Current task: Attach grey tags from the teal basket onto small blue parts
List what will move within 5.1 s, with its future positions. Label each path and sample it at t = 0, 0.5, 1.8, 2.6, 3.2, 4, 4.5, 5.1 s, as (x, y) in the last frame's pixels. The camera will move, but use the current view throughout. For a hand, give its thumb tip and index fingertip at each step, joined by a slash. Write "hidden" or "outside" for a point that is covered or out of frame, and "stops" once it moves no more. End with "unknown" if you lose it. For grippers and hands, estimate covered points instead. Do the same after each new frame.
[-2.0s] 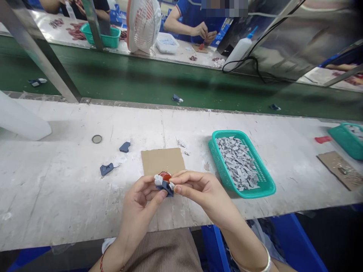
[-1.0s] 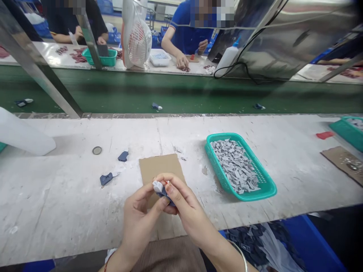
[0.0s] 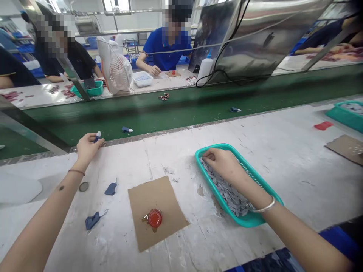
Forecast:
small blue part with white tip: (97, 137) hidden (13, 161) (13, 161) (13, 161) (13, 161) (13, 161) hidden
small blue part with white tip: (127, 130) (118, 130) (112, 237) (122, 237) (132, 239) (136, 250) (124, 209) (114, 128)
small grey tag: hidden (188, 186) (147, 218) (147, 217) (142, 235) (152, 248) (131, 206) hidden
left hand: (104, 139)/(99, 136) (115, 134)/(116, 128) (124, 232)/(127, 224) (133, 236)/(135, 226) (142, 237)/(142, 225) (150, 244)/(151, 239) (131, 202)/(136, 195) (116, 132)/(114, 127)
right hand: (203, 156)/(202, 160) (192, 181)/(186, 183) (151, 220)/(146, 223) (152, 220)/(147, 223) (142, 236)/(141, 236) (146, 233)/(139, 230) (170, 205)/(155, 198) (230, 179)/(222, 177)

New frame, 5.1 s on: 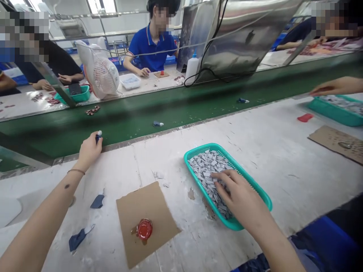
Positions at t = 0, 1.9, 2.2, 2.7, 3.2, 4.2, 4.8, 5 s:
small blue part with white tip: (99, 136) (44, 159) stops
white squeeze bottle with blue nozzle: (8, 212) (4, 239) outside outside outside outside outside outside
small grey tag: hidden hidden (178, 230) (182, 225) (183, 228) (183, 227) (181, 224) (180, 220)
left hand: (102, 139)/(100, 134) (19, 232)/(3, 212) outside outside outside outside outside/(63, 241) (20, 239)/outside
right hand: (217, 181)/(211, 178) (199, 241)/(201, 235) (178, 233)/(177, 227) (183, 230)/(180, 220) (184, 230)/(181, 225) (184, 228)/(181, 224) (186, 225)/(179, 225) (188, 224)/(180, 220)

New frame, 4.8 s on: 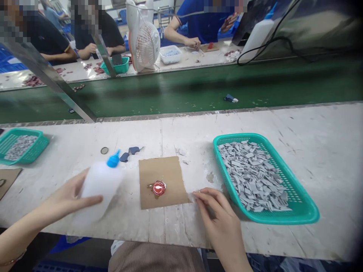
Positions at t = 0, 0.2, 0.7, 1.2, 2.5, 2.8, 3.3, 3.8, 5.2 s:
small blue part with white tip: (230, 98) (230, 98) (230, 98) (230, 98) (130, 146) (116, 183) (134, 200) (133, 202) (134, 197)
white squeeze bottle with blue nozzle: (99, 189) (57, 157) (31, 128) (47, 132) stops
small grey tag: (196, 196) (196, 193) (194, 192) (199, 192) (194, 195) (191, 197) (173, 190) (153, 185) (144, 198)
left hand: (106, 187)/(103, 171) (80, 159)/(62, 152) (60, 128)/(29, 126) (125, 119)/(123, 109) (138, 149)/(141, 145) (124, 185)/(127, 179) (139, 203)/(142, 197) (139, 205)/(142, 200) (145, 203)/(145, 194)
right hand: (201, 199)/(194, 196) (204, 198)/(195, 194) (203, 201)/(195, 191) (207, 202)/(199, 193) (200, 199)/(194, 194) (197, 202)/(193, 196) (177, 191)/(174, 189) (158, 185)/(153, 186) (145, 199)/(144, 201)

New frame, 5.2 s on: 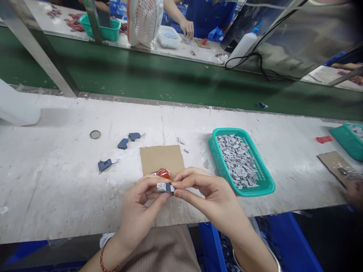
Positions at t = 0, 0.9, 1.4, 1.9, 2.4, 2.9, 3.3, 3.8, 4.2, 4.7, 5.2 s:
small blue part with white tip: (134, 136) (134, 136) (134, 136) (134, 136) (135, 134) (134, 139) (134, 171) (140, 181) (151, 177) (162, 178) (167, 182)
small blue part with white tip: (166, 187) (172, 162) (139, 106) (128, 84) (110, 82) (110, 82) (110, 82) (110, 82) (110, 82) hidden hidden
small grey tag: (172, 187) (172, 166) hidden hidden hidden hidden hidden hidden hidden hidden hidden
small grey tag: hidden hidden hidden (213, 168) (193, 172) (192, 168) (188, 172) (164, 173) (173, 170) (170, 178) (174, 184)
left hand: (168, 192)/(170, 183) (172, 164)/(173, 157) (143, 107)/(142, 106) (128, 85)/(128, 81) (142, 131)/(141, 126) (132, 135)/(140, 134) (137, 171)/(138, 166) (143, 182)/(144, 176) (155, 181)/(156, 174) (170, 181)/(169, 174) (172, 185)/(171, 176)
right hand: (174, 189)/(175, 190) (218, 160)/(202, 160) (233, 150)/(226, 154) (224, 171)/(212, 168) (203, 179)/(193, 173) (196, 177)/(191, 168) (191, 172)/(187, 173) (168, 173)/(162, 175) (173, 170)/(172, 168) (172, 178)/(168, 177) (175, 179)/(176, 180)

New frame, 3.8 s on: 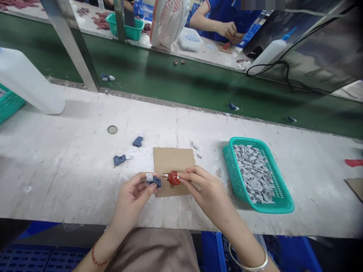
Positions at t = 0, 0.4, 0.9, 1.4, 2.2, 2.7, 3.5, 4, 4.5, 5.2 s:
small blue part with white tip: (154, 181) (167, 179) (178, 181) (180, 186) (180, 178) (164, 165) (138, 88) (101, 78) stops
small blue part with white tip: (233, 107) (233, 107) (233, 107) (233, 107) (233, 107) (233, 107) (233, 107) hidden hidden (265, 108)
small blue part with white tip: (291, 119) (291, 119) (291, 119) (291, 119) (291, 119) (291, 119) (291, 119) (291, 119) (260, 101) (205, 123)
small grey tag: (178, 177) (191, 175) (189, 183) (192, 189) (201, 183) hidden hidden hidden hidden hidden
small grey tag: hidden hidden hidden hidden hidden hidden hidden (216, 182) (219, 184) (222, 187)
left hand: (157, 182)/(158, 177) (171, 183)/(172, 177) (187, 186)/(185, 178) (189, 190)/(188, 181) (200, 180)/(199, 175) (209, 171)/(199, 159) (159, 84)/(154, 79) (188, 92)/(188, 93) (236, 109)/(235, 102) (204, 124)/(205, 116)
right hand: (183, 177)/(175, 178) (191, 176)/(189, 173) (191, 183)/(187, 182) (197, 185)/(194, 186) (206, 169)/(186, 169) (243, 166)/(216, 161) (251, 158)/(247, 160) (223, 183)/(220, 185) (223, 191)/(215, 183) (229, 190)/(220, 187)

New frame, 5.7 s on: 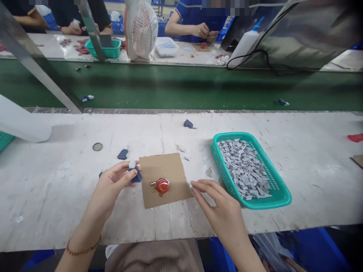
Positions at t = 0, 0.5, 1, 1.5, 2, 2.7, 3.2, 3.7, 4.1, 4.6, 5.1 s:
small blue part with white tip: (135, 172) (137, 193) (164, 188) (165, 190) (171, 194) (172, 190) (129, 135) (133, 100) (123, 99) stops
small blue part with white tip: (189, 124) (189, 124) (189, 124) (189, 124) (189, 124) (189, 124) (189, 124) (189, 124) (188, 125) (156, 134) (135, 178)
small grey tag: (191, 185) (160, 185) (164, 187) (161, 195) (167, 198) hidden hidden hidden hidden hidden hidden
small grey tag: hidden hidden hidden hidden hidden hidden hidden (237, 163) (210, 175) (170, 186) (164, 182)
left hand: (139, 168)/(140, 164) (136, 195)/(137, 189) (161, 194)/(159, 187) (163, 198)/(162, 190) (167, 200)/(167, 191) (181, 194)/(183, 187) (146, 131)/(144, 131) (144, 100)/(145, 97) (191, 125)/(195, 120) (161, 135)/(166, 134) (135, 179)/(136, 174)
right hand: (196, 189)/(191, 184) (164, 185)/(157, 188) (166, 187)/(162, 185) (165, 195)/(157, 199) (164, 186)/(157, 190) (177, 181)/(161, 176) (232, 160)/(226, 158) (242, 165)/(237, 164) (215, 178)/(209, 174) (171, 186)/(164, 188) (165, 183)/(162, 183)

